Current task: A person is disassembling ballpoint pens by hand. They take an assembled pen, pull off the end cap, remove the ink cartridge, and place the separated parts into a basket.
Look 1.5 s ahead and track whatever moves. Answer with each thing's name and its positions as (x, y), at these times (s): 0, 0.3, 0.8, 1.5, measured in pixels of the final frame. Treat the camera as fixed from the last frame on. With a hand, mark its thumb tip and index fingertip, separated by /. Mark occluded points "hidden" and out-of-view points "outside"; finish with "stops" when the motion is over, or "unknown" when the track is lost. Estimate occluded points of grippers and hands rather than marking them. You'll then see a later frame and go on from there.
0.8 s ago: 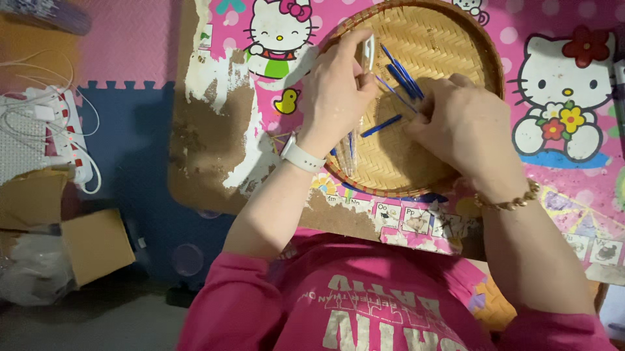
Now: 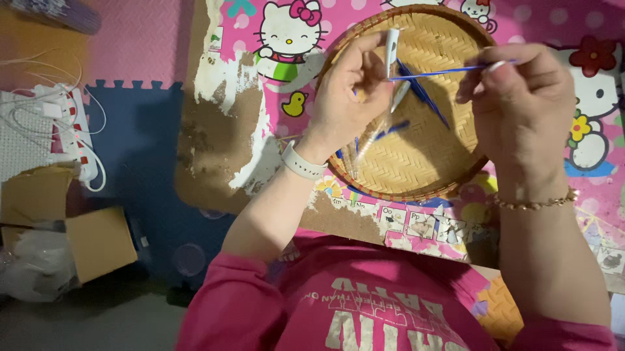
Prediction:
clear pen barrel with white clip: (391, 59) (374, 52) (348, 35) (372, 47)
thin blue ink cartridge: (451, 70) (513, 69) (344, 132) (344, 132)
left hand: (391, 84)/(392, 40) (366, 72)/(380, 37) (349, 50)/(350, 24) (372, 60)/(379, 39)
right hand: (494, 68)/(490, 55) (526, 41)/(516, 18) (362, 118)/(369, 102) (399, 96)/(397, 90)

